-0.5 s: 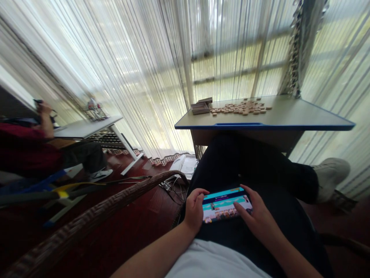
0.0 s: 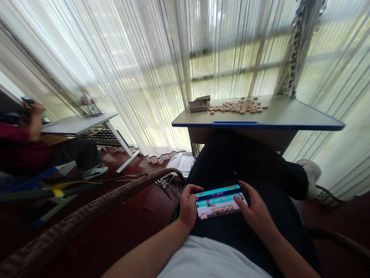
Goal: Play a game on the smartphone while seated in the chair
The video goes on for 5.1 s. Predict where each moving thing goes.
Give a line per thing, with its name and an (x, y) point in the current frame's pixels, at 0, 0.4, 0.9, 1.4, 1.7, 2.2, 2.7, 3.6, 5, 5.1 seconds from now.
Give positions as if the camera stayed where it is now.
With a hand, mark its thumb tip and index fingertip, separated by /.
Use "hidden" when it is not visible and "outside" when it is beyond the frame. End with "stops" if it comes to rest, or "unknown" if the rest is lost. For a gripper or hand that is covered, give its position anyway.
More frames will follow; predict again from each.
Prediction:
left hand: (198, 198)/(200, 191) (203, 196)/(205, 190) (198, 191)/(202, 191) (194, 188)/(200, 189) stops
right hand: (236, 195)/(239, 182) (237, 197)/(240, 184) (233, 203)/(236, 186) (233, 202)/(237, 183) (233, 202)/(238, 182) (227, 203)/(230, 185) (235, 210)/(230, 186) (233, 207)/(231, 185) (231, 203)/(236, 183) (234, 200)/(241, 181)

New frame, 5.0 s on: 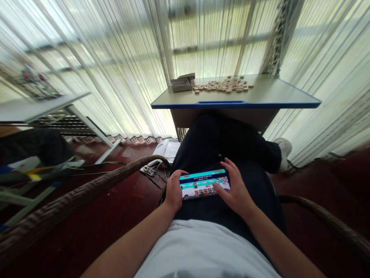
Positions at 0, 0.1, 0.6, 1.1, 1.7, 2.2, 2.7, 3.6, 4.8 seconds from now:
right hand: (215, 183)/(221, 164) (218, 181)/(225, 162) (215, 186)/(220, 166) (215, 187)/(219, 167) (219, 186)/(219, 169) (229, 185)/(229, 174) (219, 188)/(216, 176) (219, 187)/(218, 171) (216, 187)/(217, 173)

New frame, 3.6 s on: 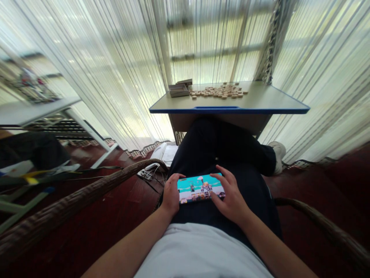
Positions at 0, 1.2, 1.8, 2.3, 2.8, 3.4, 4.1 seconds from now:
right hand: (215, 190)/(214, 174) (212, 190)/(213, 177) (205, 191)/(207, 174) (211, 191)/(211, 175) (213, 188)/(213, 174) (214, 190)/(214, 169) (210, 191)/(212, 172)

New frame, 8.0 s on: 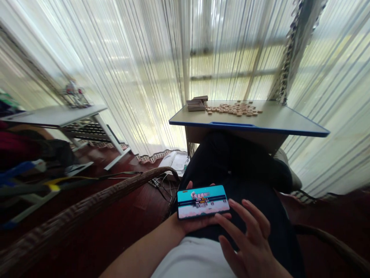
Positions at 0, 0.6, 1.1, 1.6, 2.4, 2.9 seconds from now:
right hand: (218, 228)/(211, 211) (222, 233)/(211, 220) (214, 222)/(206, 211) stops

